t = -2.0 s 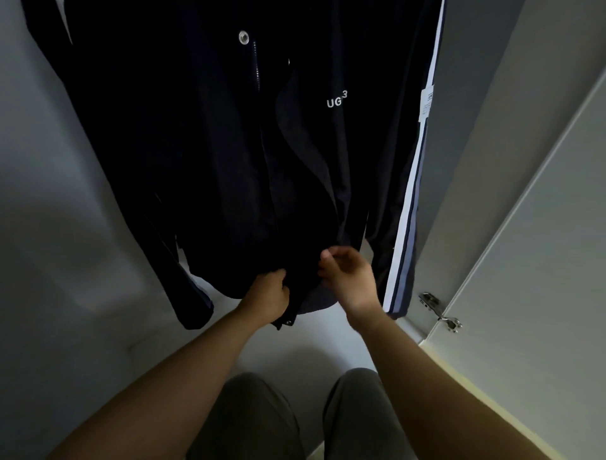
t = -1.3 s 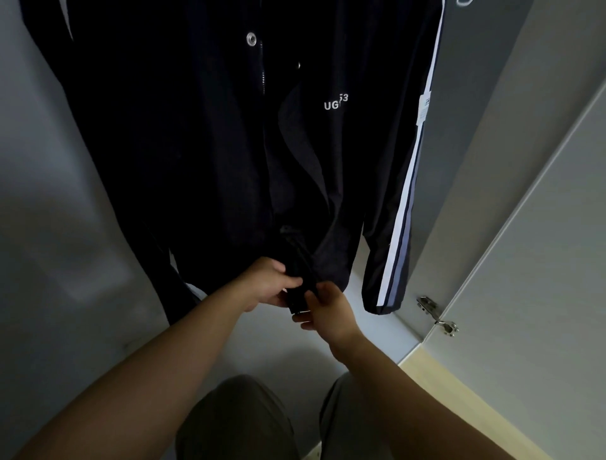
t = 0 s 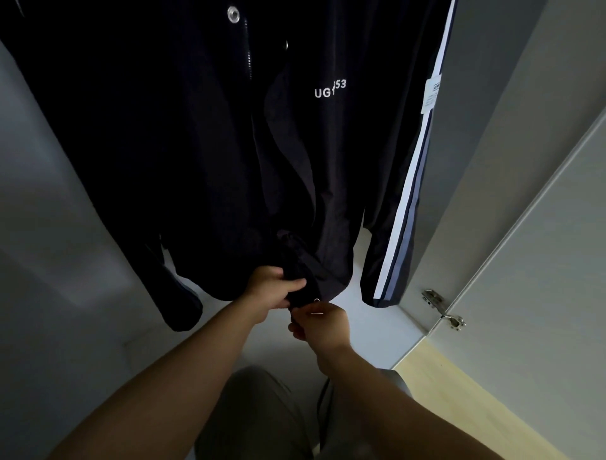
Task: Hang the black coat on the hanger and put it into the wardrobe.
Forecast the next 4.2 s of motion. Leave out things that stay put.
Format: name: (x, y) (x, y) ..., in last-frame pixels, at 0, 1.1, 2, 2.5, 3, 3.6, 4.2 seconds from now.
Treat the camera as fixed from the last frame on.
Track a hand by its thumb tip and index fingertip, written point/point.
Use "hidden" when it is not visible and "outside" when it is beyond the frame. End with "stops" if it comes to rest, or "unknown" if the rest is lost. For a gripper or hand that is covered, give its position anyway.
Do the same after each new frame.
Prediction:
black coat with white sleeve stripes: (251, 128) (256, 132) (259, 142) (251, 142) (254, 142) stops
left hand: (304, 281)/(302, 279) (265, 290)/(263, 296) (289, 300)/(288, 298) (287, 305)/(284, 300) (289, 302)/(283, 305) (284, 294)/(284, 299) (282, 299)/(288, 294)
right hand: (297, 310)/(294, 316) (308, 320)/(306, 318) (309, 320)/(305, 317) (298, 316)/(294, 312) (297, 315)/(295, 311) (295, 308)/(297, 303) (295, 308)/(301, 306)

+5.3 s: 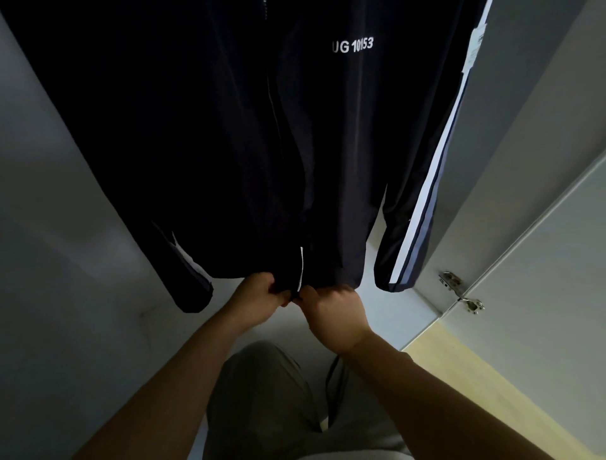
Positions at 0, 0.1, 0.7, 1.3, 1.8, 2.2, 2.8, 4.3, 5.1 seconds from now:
black coat with white sleeve stripes: (270, 114) (273, 116) (267, 122) (268, 121) (273, 119) (274, 120) (277, 122) (281, 127) (278, 97)
left hand: (289, 291)/(291, 291) (285, 291)/(289, 281) (282, 277)/(286, 269) (286, 275)/(289, 268) (288, 281)/(291, 272) (287, 283)/(287, 287) (291, 291)/(284, 272) (294, 228)/(286, 233) (290, 148)/(283, 148)
right hand: (299, 301)/(306, 299) (297, 297)/(298, 297) (294, 289)/(295, 288) (297, 291)/(299, 288) (301, 291)/(302, 288) (296, 295)/(300, 294) (296, 273)/(300, 274) (302, 228)/(307, 231) (292, 106)/(305, 120)

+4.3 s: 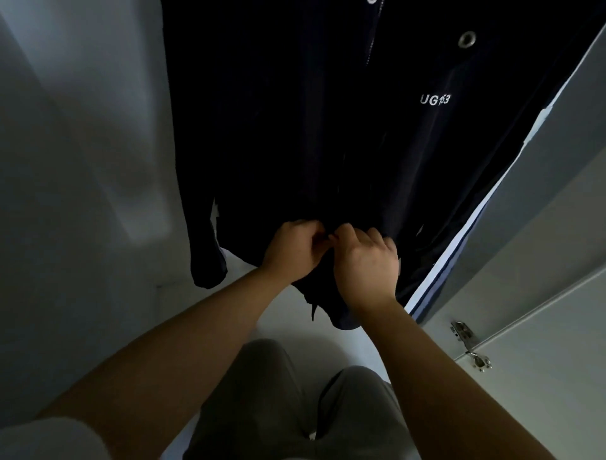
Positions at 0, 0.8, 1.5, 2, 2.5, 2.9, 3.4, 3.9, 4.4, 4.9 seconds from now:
black coat with white sleeve stripes: (346, 147) (359, 123) (379, 129) (366, 123) (375, 116) (364, 117) (355, 112) (353, 115) (351, 117) (366, 114)
left hand: (332, 239)/(323, 242) (354, 167)/(347, 165) (403, 87)/(379, 99) outside/(392, 19) outside outside outside outside outside outside
right hand: (342, 240)/(346, 244) (372, 132)/(380, 146) outside/(460, 7) outside outside outside outside outside outside (365, 25)/outside

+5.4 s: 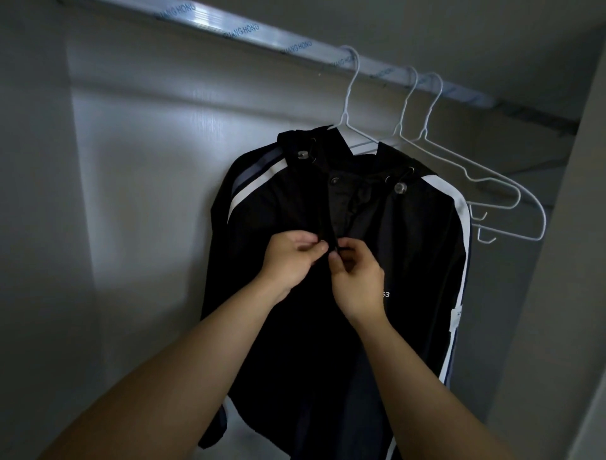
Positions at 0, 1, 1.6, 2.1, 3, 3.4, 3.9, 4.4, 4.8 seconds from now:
black coat with white sleeve stripes: (331, 308) (330, 312) (327, 307) (325, 289) (324, 300) (319, 297) stops
left hand: (324, 246)/(318, 240) (319, 238)/(316, 255) (319, 244)/(316, 244) (318, 375)/(309, 383) (336, 432)/(320, 410) (319, 434)/(309, 429) (316, 434)/(306, 427) (297, 437)/(297, 434) (315, 408)/(298, 414)
right hand: (333, 253)/(336, 242) (340, 272)/(327, 256) (337, 306)/(328, 299) (322, 458)/(317, 455) outside outside outside outside outside

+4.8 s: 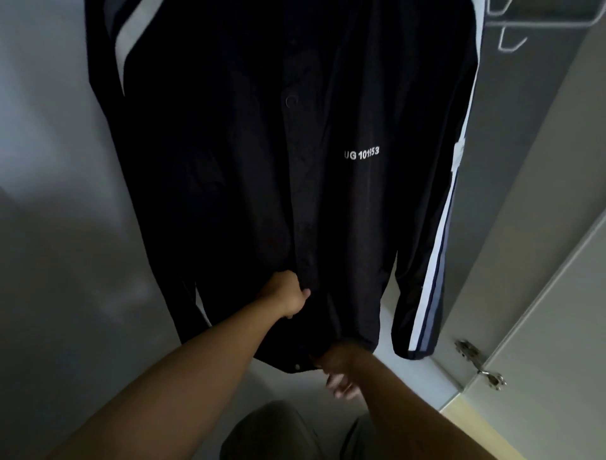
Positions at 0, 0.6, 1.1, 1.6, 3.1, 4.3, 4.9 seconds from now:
black coat with white sleeve stripes: (294, 180) (293, 164) (308, 145) (298, 147) (307, 128) (296, 130) (302, 127)
left hand: (308, 286)/(293, 293) outside outside outside outside outside outside
right hand: (309, 363)/(321, 377) outside outside outside outside outside/(464, 0) outside

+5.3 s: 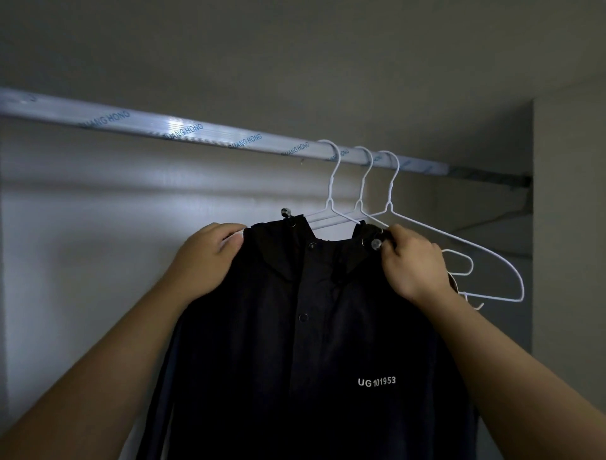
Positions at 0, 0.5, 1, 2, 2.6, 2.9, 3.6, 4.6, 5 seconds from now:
black coat with white sleeve stripes: (308, 370) (314, 366) (316, 368) (251, 405) (264, 374) (260, 372) (263, 369) (149, 432) outside
white wire hanger: (329, 217) (329, 217) (329, 217) (263, 214) (266, 215) (264, 214) (267, 216) (114, 207) outside
left hand: (238, 233)/(248, 229) (292, 205)/(281, 235) (294, 236)/(296, 243) (192, 250)/(180, 262) (179, 214)/(207, 198) (176, 211)/(171, 204) (180, 223)/(184, 220) (109, 176)/(105, 197) (7, 157)/outside
right hand: (388, 239)/(391, 249) (385, 217)/(377, 233) (361, 228)/(362, 252) (336, 258)/(343, 269) (360, 200)/(354, 199) (347, 203)/(350, 200) (369, 204)/(368, 199) (167, 257)/(168, 272) outside

